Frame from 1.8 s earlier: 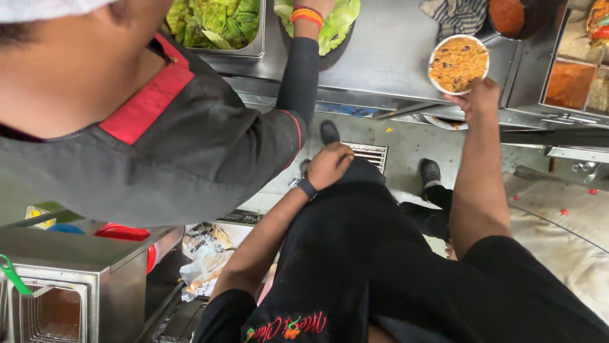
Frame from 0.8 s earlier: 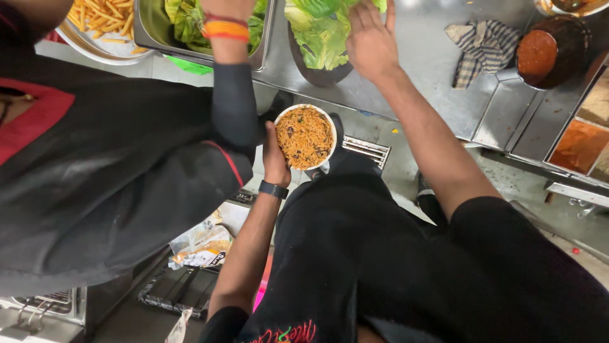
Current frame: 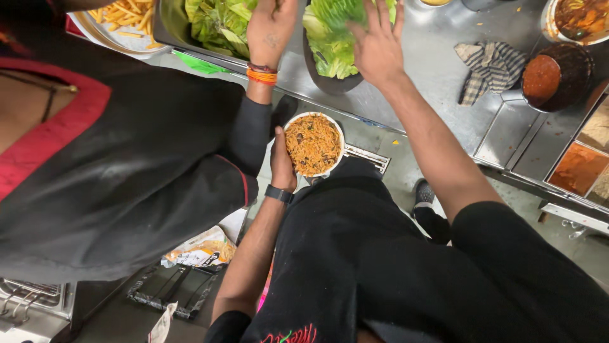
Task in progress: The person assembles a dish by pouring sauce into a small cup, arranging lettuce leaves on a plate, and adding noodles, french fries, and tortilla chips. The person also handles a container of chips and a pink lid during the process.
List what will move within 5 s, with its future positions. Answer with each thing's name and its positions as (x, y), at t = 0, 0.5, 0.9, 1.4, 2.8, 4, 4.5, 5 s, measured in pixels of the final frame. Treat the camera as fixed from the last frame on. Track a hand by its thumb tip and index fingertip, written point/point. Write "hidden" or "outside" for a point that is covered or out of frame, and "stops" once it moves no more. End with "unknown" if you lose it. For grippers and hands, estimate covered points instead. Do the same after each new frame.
white bowl: (313, 144) (319, 146) (351, 145) (362, 154) (395, 39) (353, 31) (317, 16) (409, 94)
left hand: (277, 130)/(295, 127) (282, 133)/(299, 132) (312, 131)/(330, 133) (331, 142)/(340, 130) (295, 112)/(291, 104) (369, 22)/outside (321, 15)/outside (286, 168)/(288, 162)
right hand: (359, 45)/(350, 26) (377, 89)/(367, 91) (367, 132)/(342, 131) (381, 144)/(356, 138) (434, 22)/(407, 13) (399, 50)/(397, 43) (329, 32)/(328, 35) (387, 128)/(392, 124)

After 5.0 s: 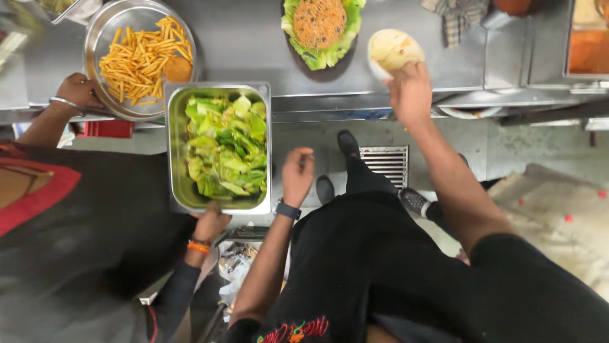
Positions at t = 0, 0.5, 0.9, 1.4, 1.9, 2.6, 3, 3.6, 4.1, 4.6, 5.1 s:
white bowl: (395, 54) (442, 35) stops
round fried patty: (177, 70) (177, 70) (177, 70) (177, 70) (177, 70) (177, 70) (177, 70) (177, 70) (177, 70) (177, 70) outside
left hand: (310, 157)/(310, 151) (338, 198)/(339, 194) (376, 219)/(376, 215) (393, 258)/(392, 254) (358, 224)/(359, 222) (300, 155)/(303, 155) (300, 143)/(304, 143) (316, 91)/(316, 92) (314, 91)/(313, 93) (299, 130)/(300, 132) (289, 157)/(292, 159)
right hand: (387, 82)/(390, 76) (407, 155)/(407, 144) (399, 238)/(394, 229) (397, 264)/(392, 257) (379, 250)/(375, 242) (328, 197)/(326, 192) (335, 157)/(330, 153) (380, 94)/(377, 90) (360, 66)/(355, 63) (363, 45)/(361, 42) outside

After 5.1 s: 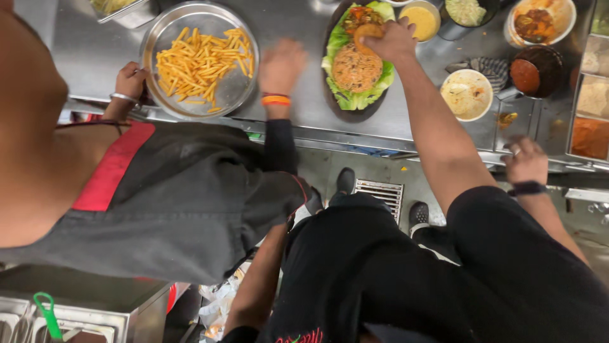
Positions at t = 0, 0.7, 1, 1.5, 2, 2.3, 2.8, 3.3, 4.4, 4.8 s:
round fried patty: (367, 37) (232, 65) stops
left hand: (306, 181)/(308, 183) (282, 193)/(285, 193) (280, 197)/(283, 197) (298, 172)/(302, 173) (320, 165)/(324, 165) (325, 151)/(329, 151) (304, 168)/(305, 166) (302, 182)/(303, 180) (317, 178)/(318, 175) (314, 180)/(315, 177)
right hand: (366, 42)/(383, 32) (264, 63)/(269, 54) (286, 119)/(282, 114) (333, 160)/(330, 153) (345, 150)/(341, 139) (342, 141)/(336, 132) (334, 131)/(325, 125) (332, 137)/(323, 131) (347, 28)/(339, 25) (346, 27)/(338, 27)

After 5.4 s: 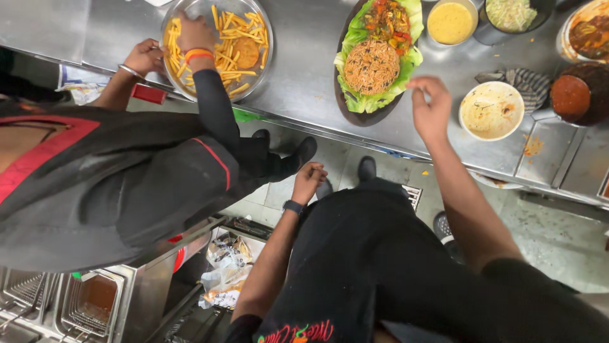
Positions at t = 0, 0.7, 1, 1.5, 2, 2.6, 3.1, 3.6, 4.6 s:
left hand: (319, 169)/(322, 167) (322, 178)/(325, 176) (319, 187)/(323, 187) (332, 195)/(336, 195) (366, 245)/(369, 243) (372, 206)/(375, 203) (363, 156)/(367, 154) (349, 136)/(353, 133) (378, 96)/(378, 86)
right hand: (418, 90)/(411, 85) (390, 163)/(387, 152) (365, 183)/(364, 175) (358, 223)/(354, 215) (390, 278)/(387, 270) (394, 249)/(391, 240) (375, 185)/(371, 178) (364, 147)/(358, 140) (420, 90)/(413, 83)

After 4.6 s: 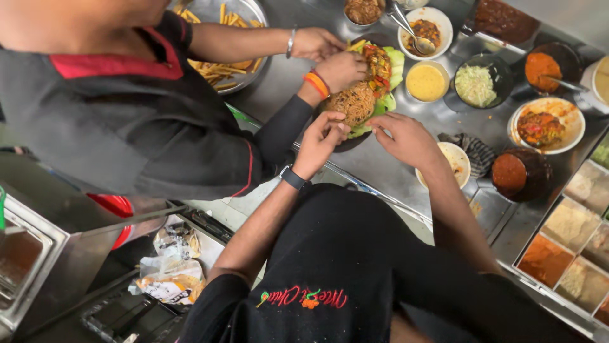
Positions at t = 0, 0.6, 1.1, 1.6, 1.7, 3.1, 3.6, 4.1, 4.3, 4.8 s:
metal spoon: (415, 36) (415, 36) (409, 33) (405, 30) (404, 26) hidden hidden hidden hidden hidden
left hand: (341, 127)/(343, 118) (362, 138)/(365, 132) (311, 168)/(310, 163) (258, 193)/(258, 194) (257, 187)/(257, 189) (289, 277)/(291, 279) (264, 247)/(265, 249) (242, 216)/(243, 221) (240, 209)/(240, 213) (256, 237)/(256, 241)
right hand: (376, 131)/(371, 124) (399, 105)/(394, 100) unknown

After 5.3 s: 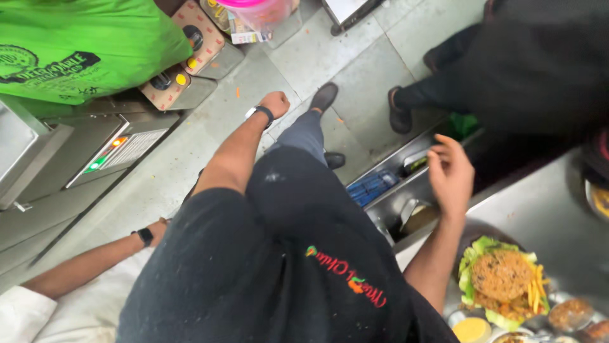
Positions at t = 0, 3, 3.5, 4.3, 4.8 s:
pink round lid: (242, 3) (302, 39) (301, 37) (303, 32) (301, 29)
left hand: (287, 101)/(286, 100) outside unknown
right hand: (430, 152)/(437, 136) (331, 53)/(331, 48) (329, 51)/(328, 46) (330, 47)/(330, 42) (329, 45)/(330, 39)

